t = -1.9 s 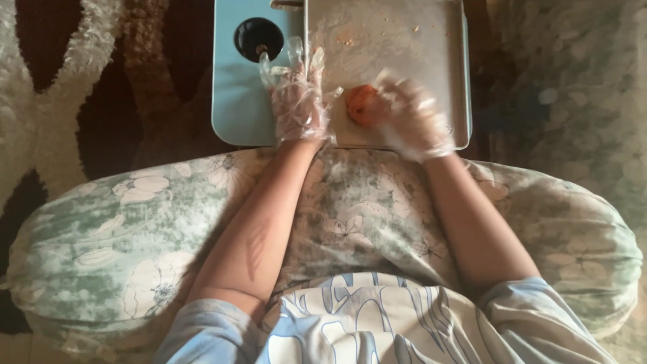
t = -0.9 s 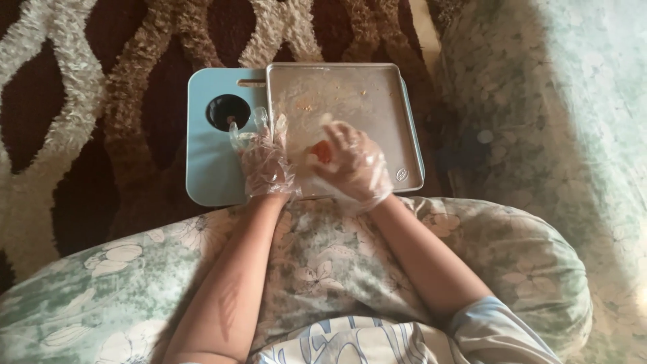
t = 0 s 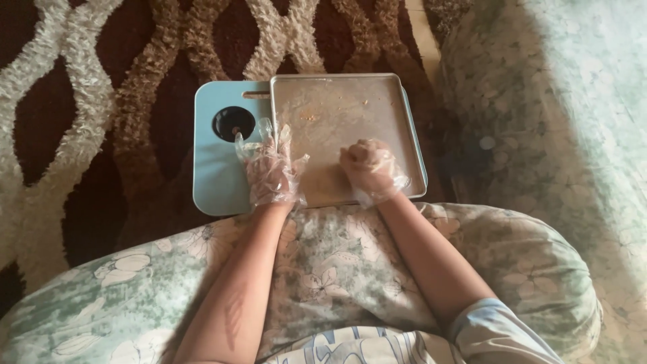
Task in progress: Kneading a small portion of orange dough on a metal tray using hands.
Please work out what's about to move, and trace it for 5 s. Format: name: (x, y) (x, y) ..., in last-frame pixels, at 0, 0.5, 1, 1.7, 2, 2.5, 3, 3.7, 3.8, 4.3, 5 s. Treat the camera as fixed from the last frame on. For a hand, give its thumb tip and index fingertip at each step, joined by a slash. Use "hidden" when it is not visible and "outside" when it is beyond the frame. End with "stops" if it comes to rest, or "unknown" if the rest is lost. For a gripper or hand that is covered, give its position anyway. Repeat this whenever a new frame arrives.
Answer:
orange dough: (357, 155) hidden hidden (342, 166) (338, 170) (337, 171) (346, 166) hidden hidden hidden hidden
left hand: (309, 157)/(291, 132) (308, 155)/(291, 134) (308, 153)/(288, 134) (314, 177)/(288, 137) (310, 171)/(291, 129) (318, 179)/(293, 130) (311, 167)/(292, 125) (307, 159)/(285, 125) stops
right hand: (341, 153)/(354, 163) (335, 160)/(337, 158) (319, 167)/(319, 131) (321, 141)/(327, 109) (319, 139)/(333, 112) (321, 140)/(333, 110) (335, 144)/(342, 106) (305, 160)/(304, 121) (302, 159)/(305, 123) unknown

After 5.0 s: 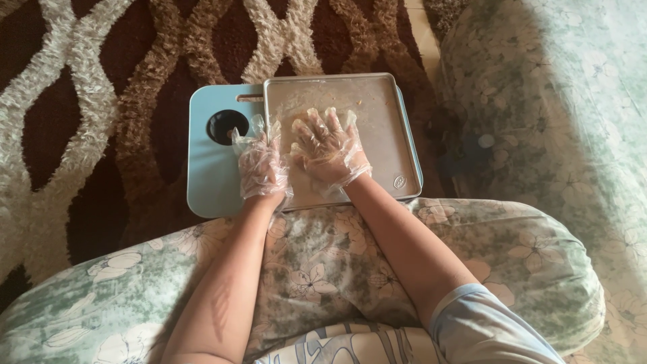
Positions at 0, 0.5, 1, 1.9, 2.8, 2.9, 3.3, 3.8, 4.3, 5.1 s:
left hand: (296, 157)/(278, 128) (296, 155)/(278, 125) (297, 157)/(278, 128) (295, 158)/(276, 129) (290, 164)/(275, 135) (288, 164)/(274, 138) (283, 168)/(271, 141) (295, 155)/(275, 126) (291, 159)/(275, 133) (301, 155)/(278, 124)
right hand: (296, 161)/(297, 127) (296, 158)/(298, 126) (298, 158)/(299, 126) (301, 159)/(299, 126) (302, 156)/(298, 120) (302, 154)/(298, 119) (314, 133)/(313, 97) (304, 156)/(300, 114) (315, 141)/(319, 102) (304, 165)/(302, 124)

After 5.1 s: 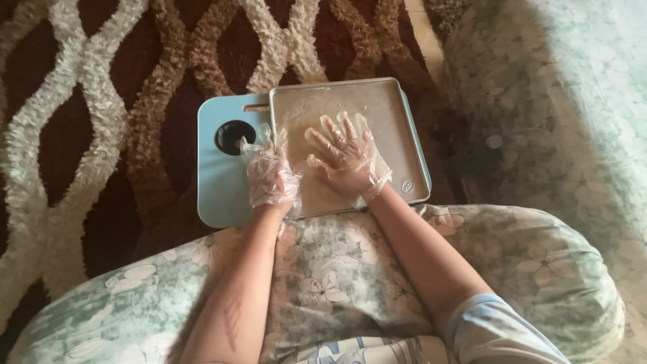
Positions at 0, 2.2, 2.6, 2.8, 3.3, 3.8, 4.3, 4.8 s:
orange dough: hidden (334, 177) (343, 174) (324, 163) (341, 160) stops
right hand: (311, 171)/(308, 131) (365, 184)/(332, 165) (342, 160)/(351, 167) (311, 170)/(332, 166) (380, 162)/(380, 145) (339, 173)/(337, 144) (341, 172)/(339, 145) (341, 169)/(343, 141)

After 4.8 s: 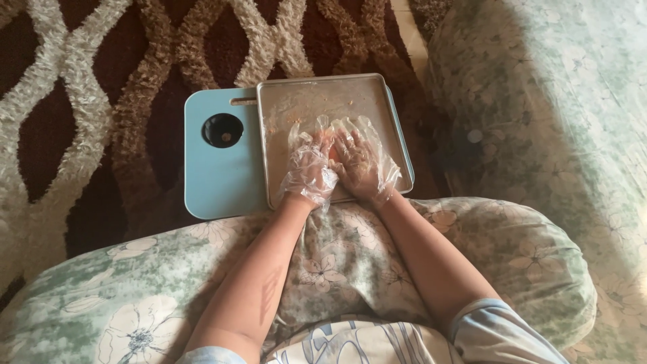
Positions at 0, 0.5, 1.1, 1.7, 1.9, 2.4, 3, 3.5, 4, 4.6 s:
orange dough: (331, 151) (330, 151) (329, 152) (328, 153) (324, 154) (320, 152) (324, 151) (317, 163) stops
left hand: (334, 166)/(331, 136) (336, 163)/(333, 134) (336, 166)/(327, 134) (328, 179)/(326, 153) (324, 161)/(314, 149) (326, 172)/(318, 156) (329, 177)/(320, 142) (266, 147)/(233, 137) (276, 149)/(250, 134) (281, 143)/(247, 131)
right hand: (331, 164)/(332, 137) (323, 168)/(323, 140) (329, 168)/(330, 140) (329, 164)/(331, 134) (324, 166)/(326, 136) (324, 168)/(326, 139) (330, 165)/(327, 136) (328, 167)/(327, 134) (326, 174)/(323, 142) (318, 176)/(314, 145)

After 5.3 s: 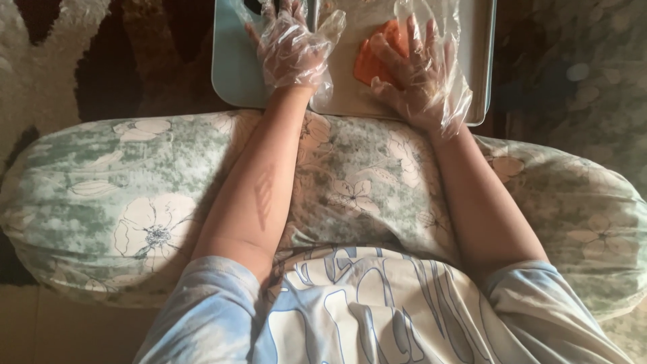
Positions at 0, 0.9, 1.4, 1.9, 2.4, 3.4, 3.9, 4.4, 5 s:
left hand: (339, 22)/(297, 1) (319, 27)/(302, 4) (319, 44)/(300, 9) (314, 42)/(297, 8) (316, 47)/(297, 10) (315, 47)/(295, 13) (316, 48)/(296, 12) (340, 18)/(295, 6) (329, 31)/(299, 4)
right hand: (372, 84)/(380, 37) (362, 89)/(366, 43) (361, 88)/(378, 36) (357, 90)/(371, 44) (358, 93)/(372, 43) (361, 78)/(370, 39) (359, 91)/(370, 47) (436, 44)/(460, 7) (408, 72)/(400, 31)

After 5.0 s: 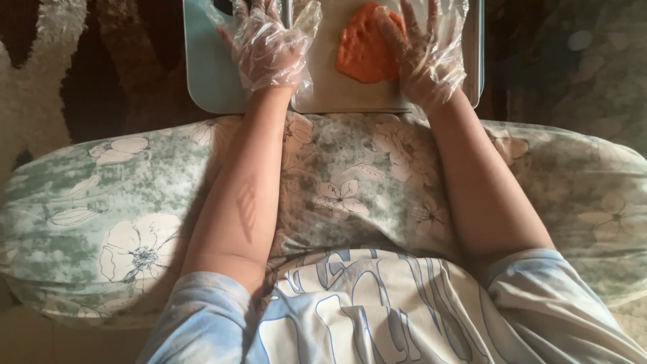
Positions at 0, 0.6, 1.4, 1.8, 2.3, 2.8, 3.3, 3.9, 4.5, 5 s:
orange dough: (370, 44) (371, 44) (366, 41) (364, 40) (367, 42) (365, 36) (356, 56) stops
left hand: (304, 22)/outside (305, 27)/outside (312, 15)/outside (303, 30)/outside (314, 29)/outside (322, 2)/outside (309, 48)/(290, 3) (308, 42)/(290, 0) stops
right hand: (392, 56)/(379, 14) (397, 73)/(395, 24) (364, 53)/outside (356, 52)/outside (358, 47)/outside (348, 58)/(361, 7) (342, 85)/(346, 18) (336, 76)/(348, 16) (336, 75)/(344, 26) (340, 80)/(354, 17)

